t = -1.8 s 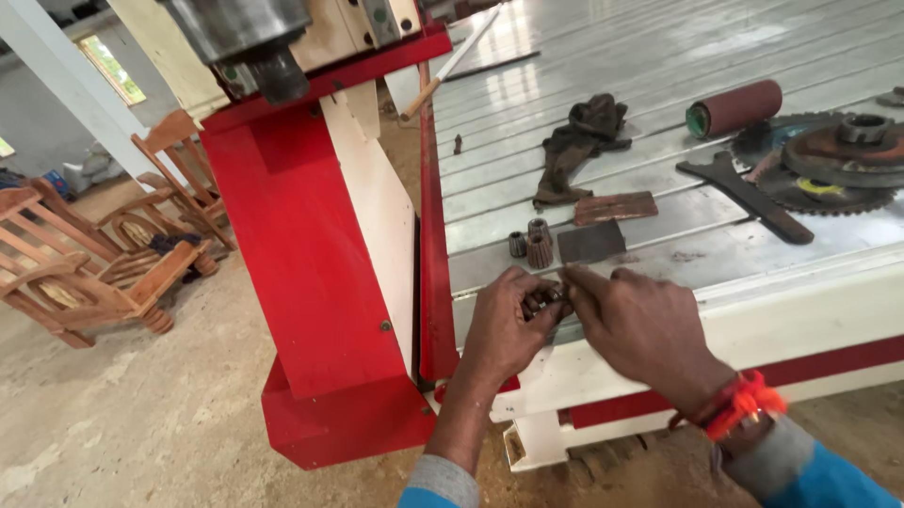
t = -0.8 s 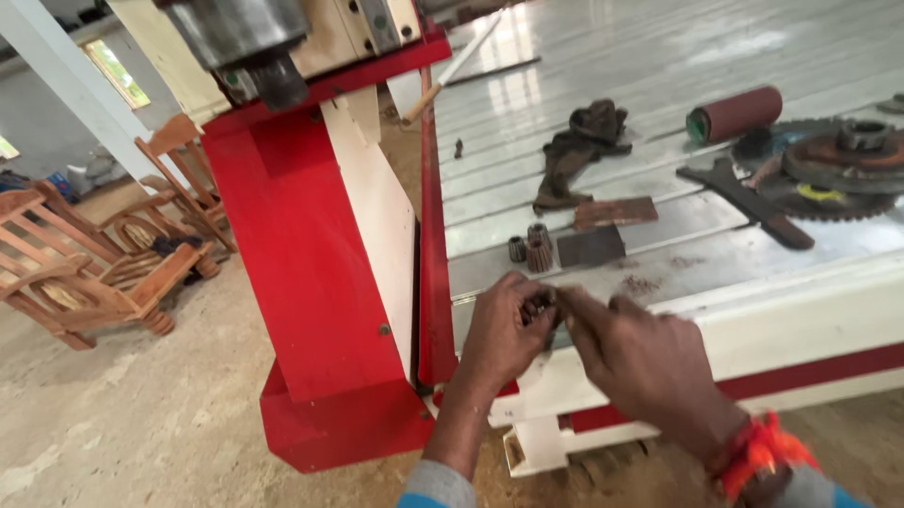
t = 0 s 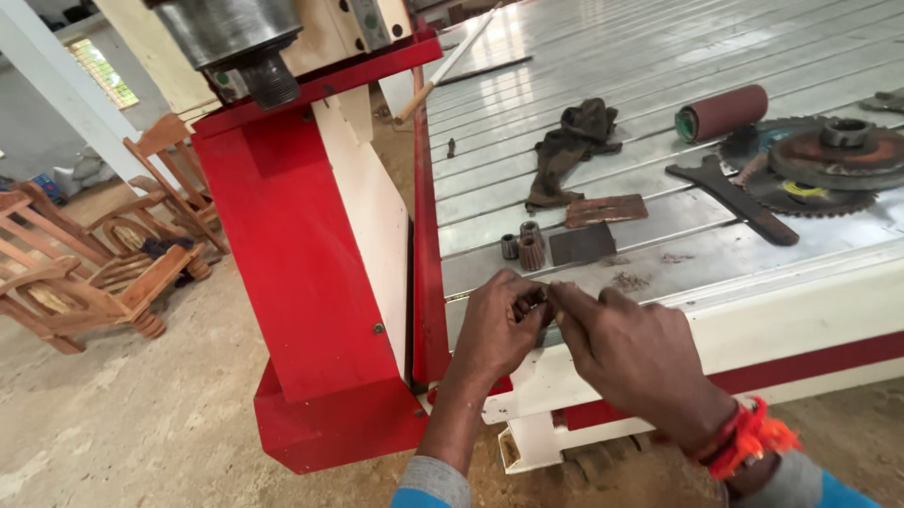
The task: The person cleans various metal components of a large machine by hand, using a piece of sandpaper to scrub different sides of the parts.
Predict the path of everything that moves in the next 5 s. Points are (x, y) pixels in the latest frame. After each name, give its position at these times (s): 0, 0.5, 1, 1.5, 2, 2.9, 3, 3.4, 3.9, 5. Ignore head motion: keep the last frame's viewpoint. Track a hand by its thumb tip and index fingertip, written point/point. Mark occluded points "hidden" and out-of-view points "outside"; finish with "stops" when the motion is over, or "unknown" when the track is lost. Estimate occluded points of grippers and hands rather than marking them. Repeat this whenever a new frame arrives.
small steel collet: (533, 298) (534, 295) (539, 287) (532, 291) (534, 294) (533, 289) (538, 291) (527, 281) (529, 278) (545, 278)
small reddish-brown sandpaper piece: (549, 298) (553, 288) (553, 279) (549, 286) (547, 292) (549, 282) (554, 282) (540, 276) (542, 275) (601, 231)
left hand: (550, 306)/(546, 292) (555, 304)/(550, 290) (555, 298)/(546, 288) (551, 298)/(545, 278) (548, 304)/(545, 293) (550, 298)/(548, 280) (557, 301)/(552, 286) (546, 287)/(540, 274) (544, 287)/(540, 268) (553, 295)/(543, 268)
right hand: (567, 319)/(556, 281) (557, 288)/(557, 269) (560, 285)/(557, 263) (562, 303)/(552, 267) (562, 315)/(552, 278) (561, 295)/(554, 270) (559, 290)/(561, 266) (556, 293)/(545, 263) (556, 288)/(552, 258) (612, 254)/(611, 210)

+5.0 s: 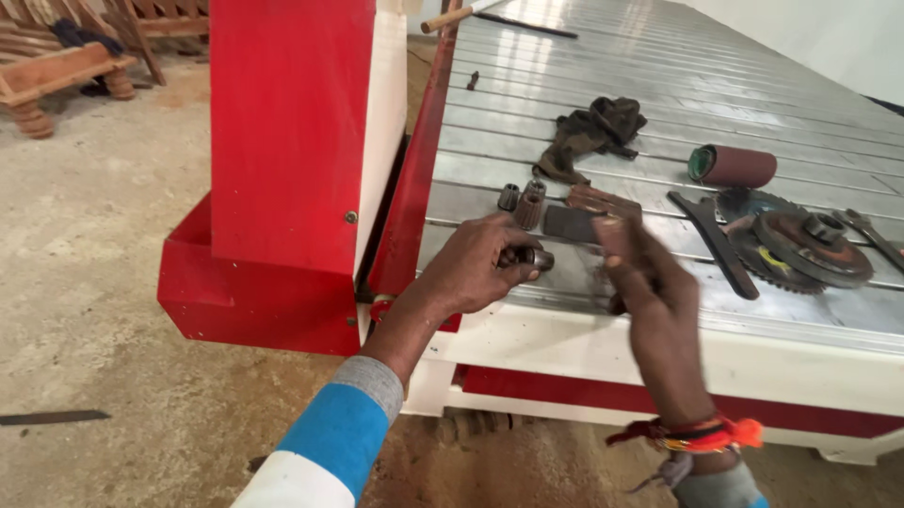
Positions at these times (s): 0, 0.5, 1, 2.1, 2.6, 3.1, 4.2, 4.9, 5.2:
small steel collet: (538, 258) (541, 265) (540, 270) (531, 265) (535, 272) stops
small reddish-brown sandpaper piece: (610, 237) (639, 264) (583, 266) (545, 250) (546, 263) (543, 264) (539, 279) (540, 263) (541, 263)
left hand: (539, 277)/(539, 248) (546, 281)/(550, 254) (538, 280)/(550, 255) (540, 292)/(532, 260) (533, 290)/(530, 264) (532, 288)/(530, 257) (534, 293)/(530, 263) stops
right hand: (613, 260)/(625, 222) (641, 287)/(636, 264) (589, 274)/(594, 277) (544, 250)/(563, 248) (552, 252)/(571, 260) (545, 259)/(561, 268) (538, 274)/(563, 268) (547, 260)/(558, 248) (549, 259)/(564, 249)

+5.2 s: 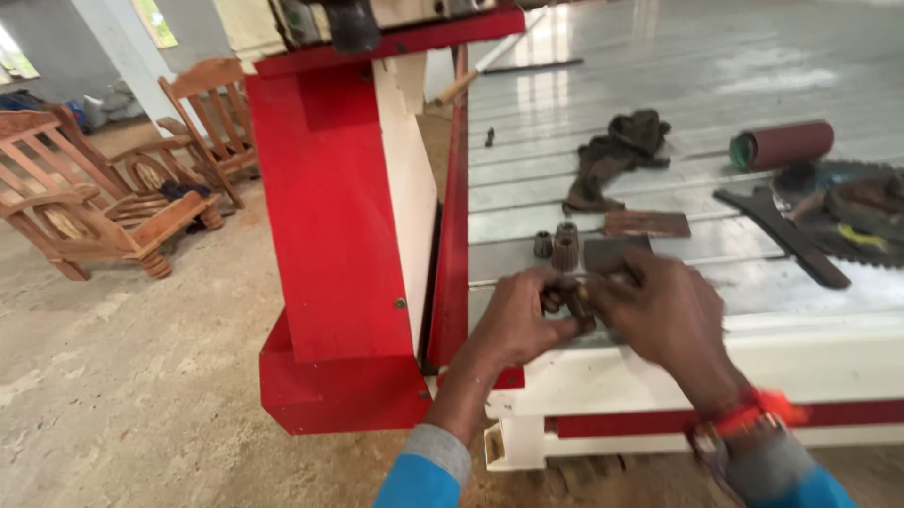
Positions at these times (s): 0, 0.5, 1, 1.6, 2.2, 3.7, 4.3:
small reddish-brown sandpaper piece: (583, 292) (592, 314) (582, 282) (588, 287) (589, 284) (589, 294) (593, 295)
right hand: (590, 287)/(604, 272) (589, 304)/(611, 295) (594, 278)/(603, 267) (601, 286)/(608, 273) (597, 286)/(611, 276) (596, 294)/(610, 290) (599, 296)/(611, 293)

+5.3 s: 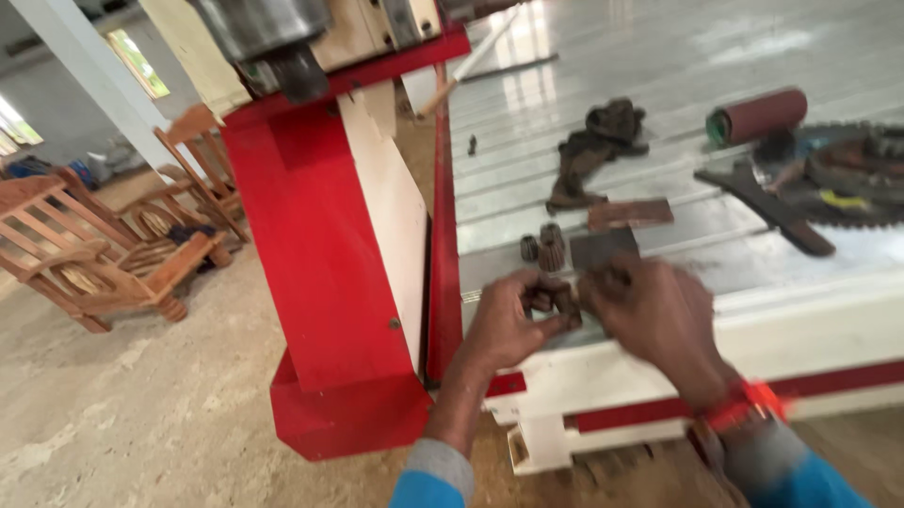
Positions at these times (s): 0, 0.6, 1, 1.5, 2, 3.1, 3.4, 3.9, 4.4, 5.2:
small reddish-brown sandpaper piece: (579, 292) (579, 296) (580, 294) (579, 312) (574, 295) (570, 285) (577, 283) (573, 294) (580, 310) (574, 299)
left hand: (578, 322)/(564, 292) (582, 332)/(573, 301) (589, 335)/(570, 304) (587, 332)/(568, 304) (581, 327)/(561, 301) (578, 323)/(563, 293) (576, 329)/(561, 301) (580, 329)/(564, 298) (580, 327)/(566, 303) (585, 337)/(568, 311)
right hand: (582, 286)/(602, 282) (581, 294)/(602, 285) (581, 295)/(599, 284) (578, 310)/(595, 295) (581, 289)/(594, 282) (577, 281)/(598, 274) (585, 279)/(601, 269) (575, 292)/(597, 281) (580, 301)/(599, 294) (579, 292)/(597, 287)

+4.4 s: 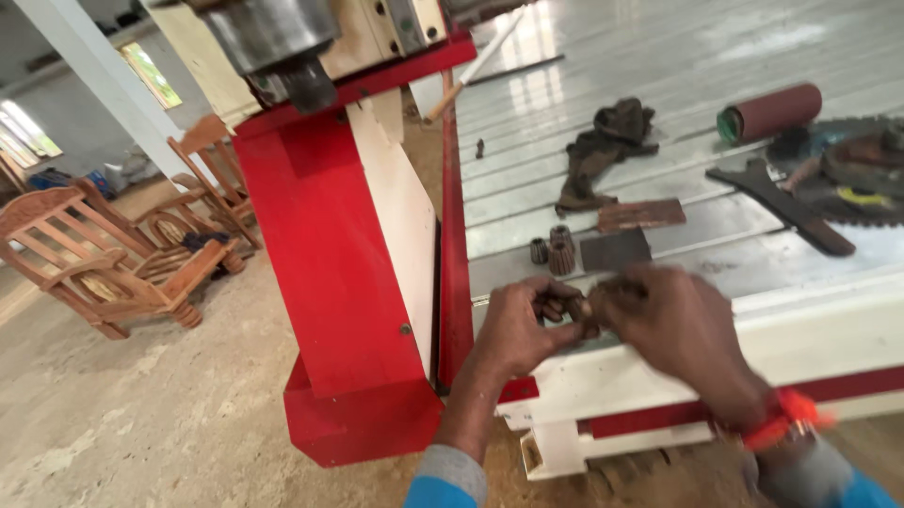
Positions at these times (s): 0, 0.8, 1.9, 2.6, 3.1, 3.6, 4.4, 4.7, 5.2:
small reddish-brown sandpaper piece: (593, 306) (588, 295) (590, 275) (589, 289) (592, 287) (595, 302) (587, 283) (589, 287) (602, 305)
right hand: (593, 297)/(614, 290) (593, 288)/(612, 283) (595, 263)/(614, 262) (596, 283)/(613, 282) (597, 277)/(614, 274) (604, 297)/(620, 291) (594, 280)/(612, 270) (594, 285)/(612, 277) (596, 301)/(619, 295)

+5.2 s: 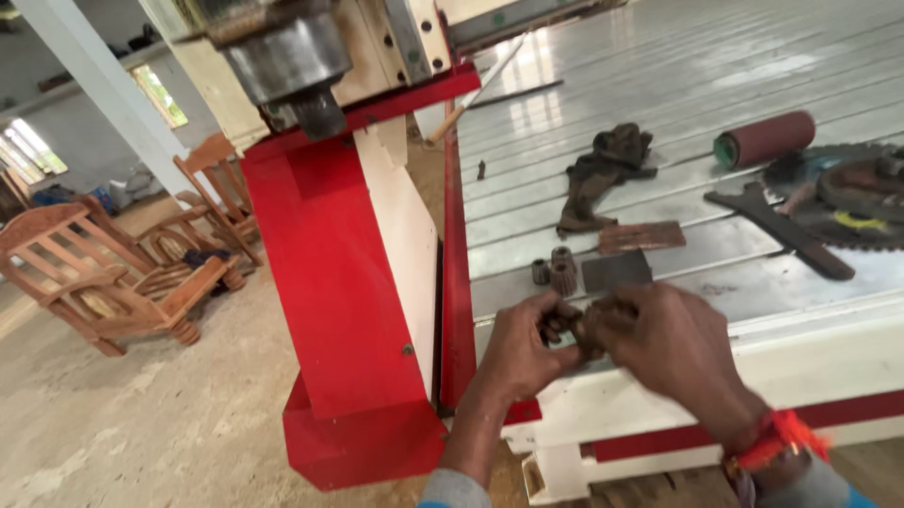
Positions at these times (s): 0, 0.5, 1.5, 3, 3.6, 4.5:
small reddish-brown sandpaper piece: (590, 326) (654, 271) (590, 320) (578, 301) stops
left hand: (597, 350)/(577, 327) (592, 349)/(582, 306) (593, 351)/(576, 321) stops
right hand: (585, 322)/(607, 316) (648, 274)/(656, 271) (590, 315)/(606, 302) (585, 299)/(599, 283) (580, 294)/(596, 288) (573, 301)/(594, 296)

